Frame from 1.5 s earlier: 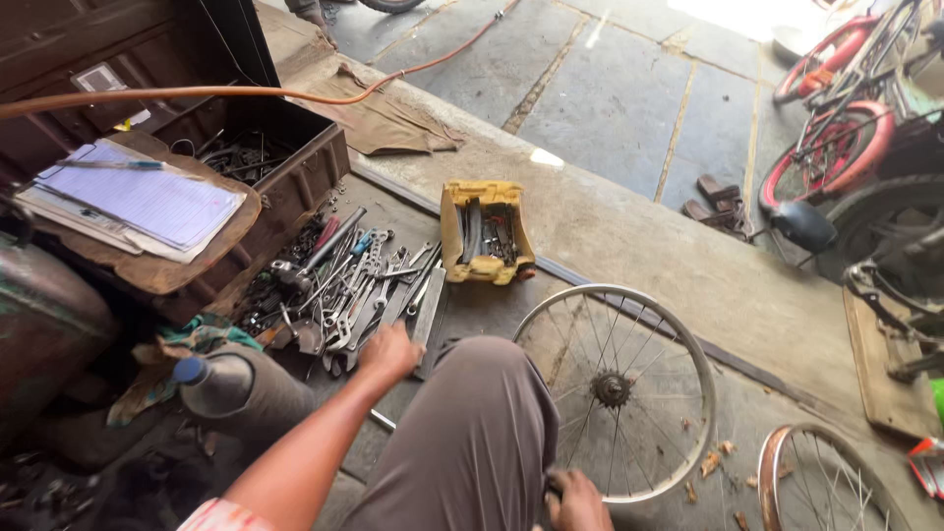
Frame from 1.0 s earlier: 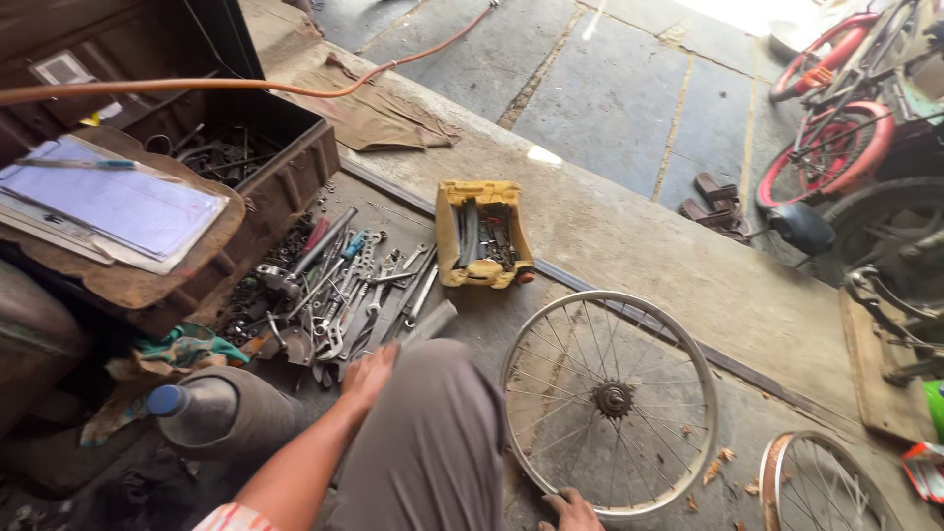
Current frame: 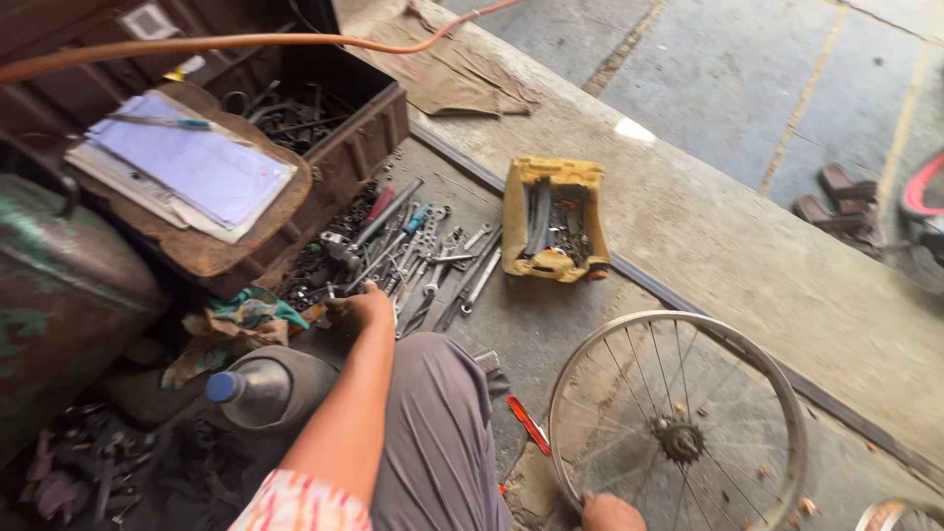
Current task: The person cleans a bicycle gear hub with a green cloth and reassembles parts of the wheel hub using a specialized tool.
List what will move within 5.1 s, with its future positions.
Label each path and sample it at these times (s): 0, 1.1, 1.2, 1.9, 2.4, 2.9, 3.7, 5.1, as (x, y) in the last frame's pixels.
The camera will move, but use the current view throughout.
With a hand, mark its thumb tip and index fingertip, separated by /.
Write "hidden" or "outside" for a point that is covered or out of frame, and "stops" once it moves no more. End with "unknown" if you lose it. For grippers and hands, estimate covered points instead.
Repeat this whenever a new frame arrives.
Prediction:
long-handled freewheel removal tool: (333, 305) (338, 294) (341, 288) (592, 410) (613, 456) (607, 452) (618, 470) (596, 407)
left hand: (369, 278)/(322, 298) (374, 215)/(363, 228) (390, 211)/(382, 221) (635, 403)/(597, 396) (684, 470)/(655, 444) (610, 465)/(607, 484) (620, 486)/(597, 488) (610, 426)/(599, 437)
right hand: (584, 488)/(597, 502) outside/(598, 511) outside/(602, 518) (637, 523)/(643, 510) (583, 490)/(590, 486) (591, 484)/(602, 478) (712, 458)/(738, 459) (669, 459)/(716, 421)

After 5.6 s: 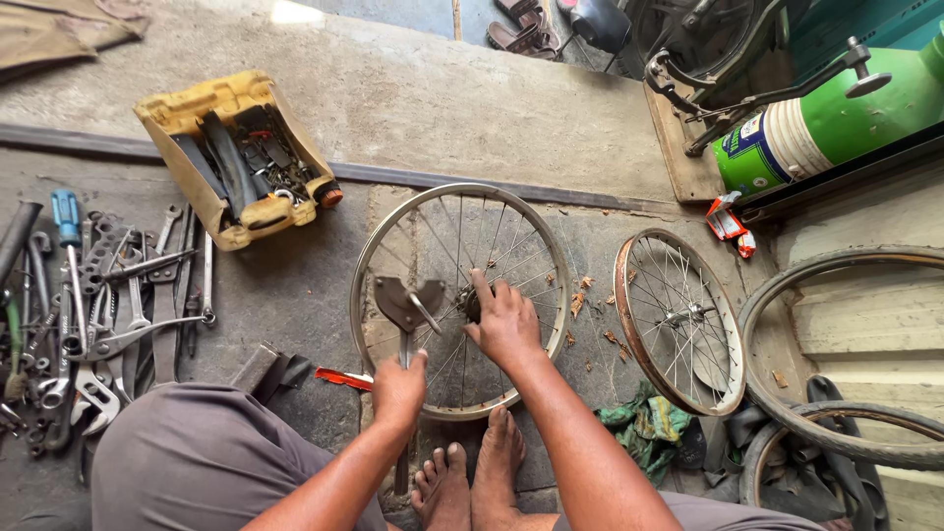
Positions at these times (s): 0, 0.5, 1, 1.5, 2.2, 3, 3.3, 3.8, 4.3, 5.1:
long-handled freewheel removal tool: (406, 342) (438, 366) (440, 362) (442, 345) (448, 345) (449, 342) (448, 342) (444, 341) (448, 341) (437, 351)
left hand: (423, 350)/(417, 369) (444, 375)/(431, 387) (448, 373)/(435, 387) (446, 355)/(434, 369) (450, 354)/(440, 373) (449, 351)/(437, 365) (447, 351)/(435, 368) (444, 352)/(432, 363) (449, 352)/(437, 371) (401, 303)/(376, 287)
right hand: (467, 332)/(480, 272) (514, 339)/(521, 310) (514, 337)/(514, 322) (512, 334)/(511, 327) (501, 334)/(511, 308) (475, 345)/(475, 332) (490, 289)/(499, 276) (453, 352)/(466, 329) (505, 288)/(506, 290) (488, 351)/(476, 324)

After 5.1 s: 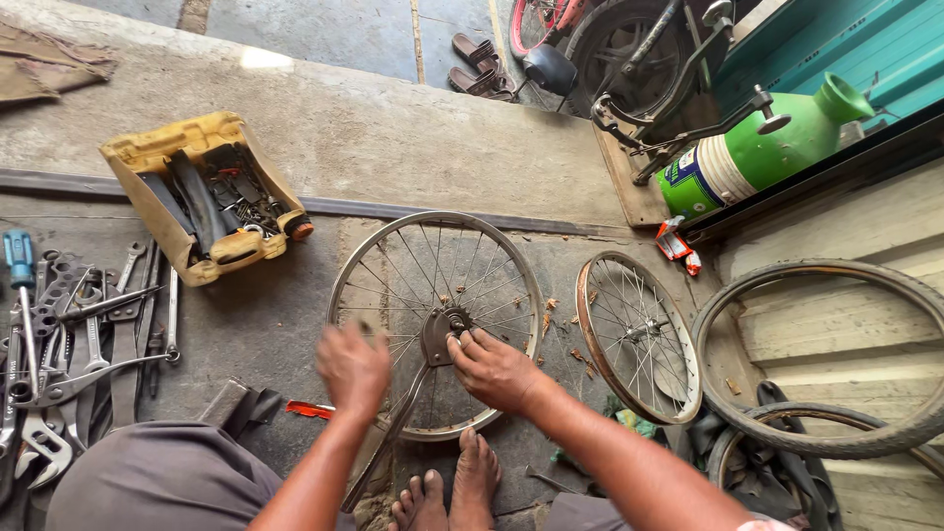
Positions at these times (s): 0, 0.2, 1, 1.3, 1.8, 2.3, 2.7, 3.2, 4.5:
silver spoked rear bicycle wheel: (435, 323) (440, 328) (435, 331) (437, 328) (433, 329) (432, 324) (414, 317) (458, 319) (453, 295)
long-handled freewheel removal tool: (417, 381) (421, 383) (421, 383) (424, 382) (421, 378) (422, 377) (431, 380) (455, 376) (471, 356)
dark freewheel sprocket: (456, 320) (456, 320) (456, 320) (456, 320) (456, 320) (456, 320) (444, 314) (470, 314) (461, 288)
left hand: (381, 335)/(356, 321) (347, 324)/(316, 325) (349, 331)/(336, 339) (351, 332)/(330, 337) (344, 330)/(328, 338) (348, 324)/(336, 335) (388, 367)/(354, 374) (448, 344)/(406, 313) (445, 309)/(450, 346)
right hand: (467, 378)/(455, 353) (454, 373)/(443, 348) (456, 340)/(444, 320) (468, 339)/(486, 324) (454, 347)/(479, 349) (457, 341)/(477, 354) (475, 337)/(479, 345) (475, 346)/(503, 331) (461, 397)/(509, 360)

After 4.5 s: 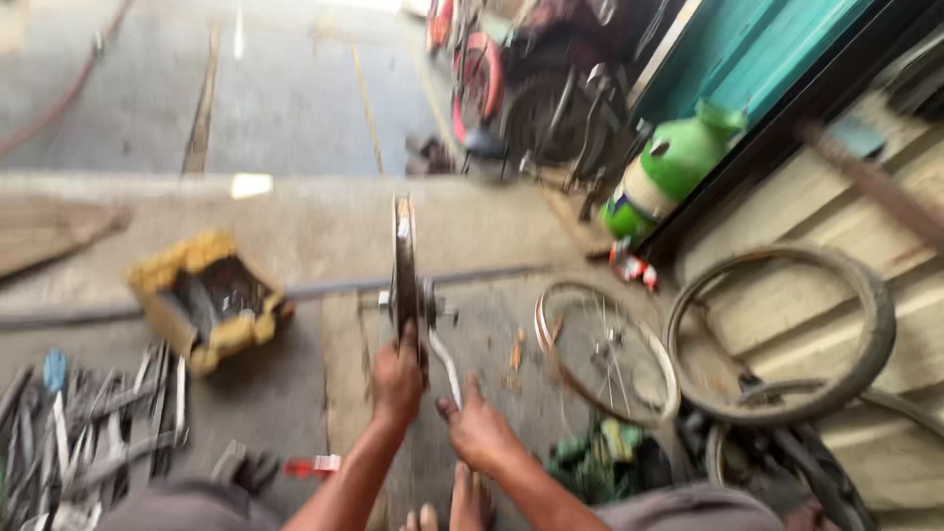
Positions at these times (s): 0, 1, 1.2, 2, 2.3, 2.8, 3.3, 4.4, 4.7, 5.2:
silver spoked rear bicycle wheel: (407, 302) (386, 294) (376, 330) (391, 336) (417, 324) (464, 307) (423, 332) (418, 345) (413, 347) (399, 354)
long-handled freewheel removal tool: (444, 358) (433, 362) (433, 375) (440, 372) (447, 369) (457, 367) (440, 370) (438, 385) (434, 383) (436, 401)
dark freewheel sprocket: (426, 302) (413, 298) (407, 329) (419, 327) (425, 321) (452, 299) (432, 321) (426, 335) (423, 338) (425, 352)
left hand: (409, 318)/(421, 349) (369, 304)/(385, 335) (345, 305)/(364, 337) (400, 400)/(417, 413) (412, 311)/(445, 356) (370, 273)/(373, 254) (217, 215)/(259, 197) (365, 368)/(358, 368) (384, 375)/(376, 382) (259, 293)/(292, 294)
right hand: (439, 392)/(480, 358) (432, 404)/(453, 405) (451, 422)/(462, 417) (440, 389)/(451, 402) (449, 368)/(432, 372) (450, 392)/(456, 415) (431, 388)/(434, 402) (432, 414)/(439, 434) (441, 421)/(433, 433) (434, 423)/(435, 436)

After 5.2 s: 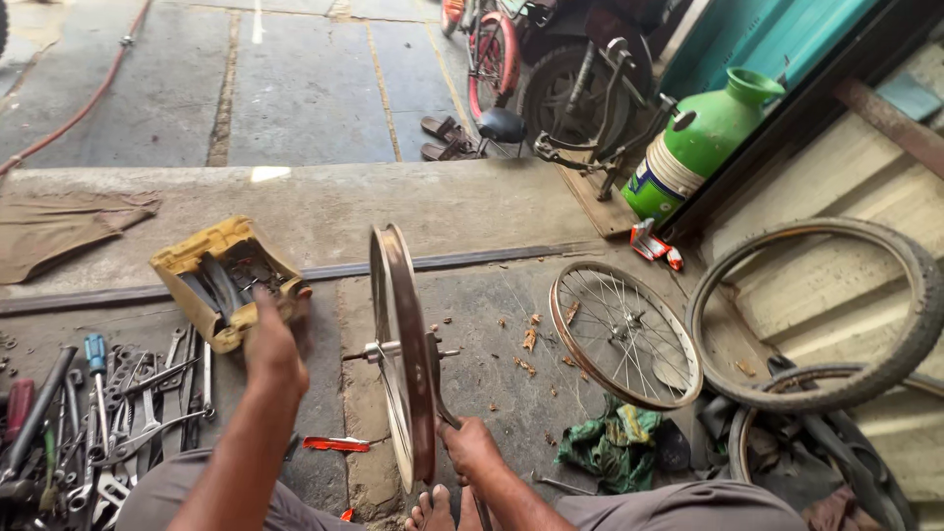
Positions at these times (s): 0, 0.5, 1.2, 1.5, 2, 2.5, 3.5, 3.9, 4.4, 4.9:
long-handled freewheel removal tool: (441, 401) (439, 406) (456, 404) (453, 400) (455, 405) (445, 401) (452, 406) (449, 406) (457, 403) (464, 402)
dark freewheel sprocket: (429, 351) (417, 351) (437, 352) (435, 348) (435, 352) (428, 348) (431, 354) (429, 354) (440, 348) (453, 345)
left hand: (257, 295)/(293, 295) (361, 392)/(373, 401) (258, 301)/(316, 302) (364, 379)/(379, 393) (375, 375)/(406, 405) (344, 372)/(359, 386) (357, 394)/(381, 407) (398, 408)/(411, 416) (297, 313)/(323, 315) (406, 377)/(370, 340)
right hand: (438, 423)/(440, 436) (436, 425)/(443, 439) (451, 423)/(456, 439) (450, 420)/(455, 434) (451, 424)/(461, 440) (445, 422)/(449, 434) (451, 424)/(457, 438) (450, 424)/(454, 437) (452, 422)/(457, 435) (458, 418)/(462, 437)

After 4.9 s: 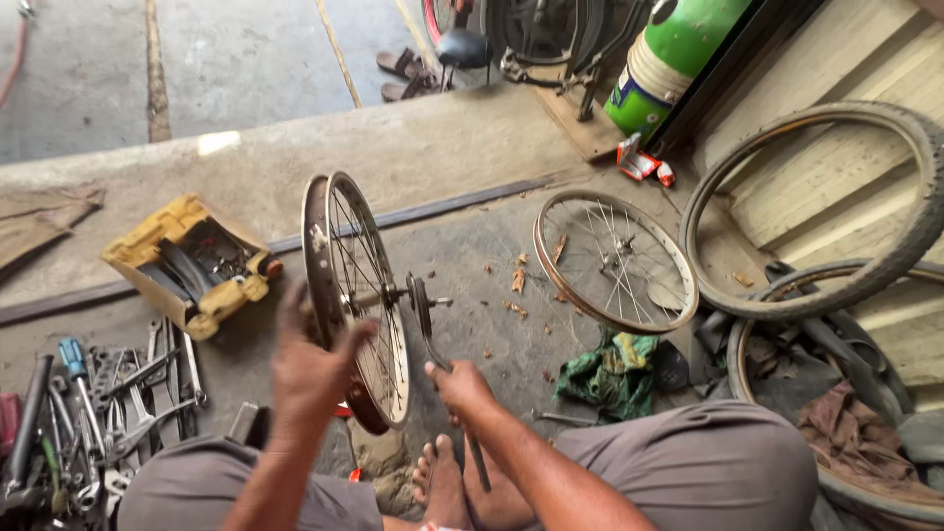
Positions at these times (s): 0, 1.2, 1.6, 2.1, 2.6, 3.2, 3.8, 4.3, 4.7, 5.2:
silver spoked rear bicycle wheel: (356, 301) (366, 252) stops
long-handled freewheel removal tool: (432, 350) (387, 339) (373, 337) (403, 352) (441, 380) (454, 390) (466, 379) (486, 391) (492, 394) (464, 372)
dark freewheel sprocket: (415, 294) (369, 282) (361, 283) (427, 306) (468, 333) hidden hidden (513, 349) (515, 359) hidden
green cloth rag: (608, 373) (608, 373) (607, 365) (552, 321) (554, 374) (474, 349) (482, 325) (560, 297) (519, 297) (483, 317)
left hand: (358, 332)/(316, 299) (390, 332)/(406, 340) (385, 331)/(388, 345) (426, 359)/(418, 364) (456, 382)/(453, 391) (485, 404)/(473, 409) (487, 385)/(482, 396) (494, 402)/(489, 412) (502, 412)/(491, 409) (477, 392)/(466, 391)
right hand: (427, 366)/(434, 383) (385, 371)/(391, 389) (566, 372)/(573, 368) (594, 321)/(592, 311) (586, 327)/(578, 305) (480, 362)/(490, 318) (478, 344)/(508, 301) (548, 297)/(555, 287) (510, 316)/(532, 329) (476, 352)/(497, 306)

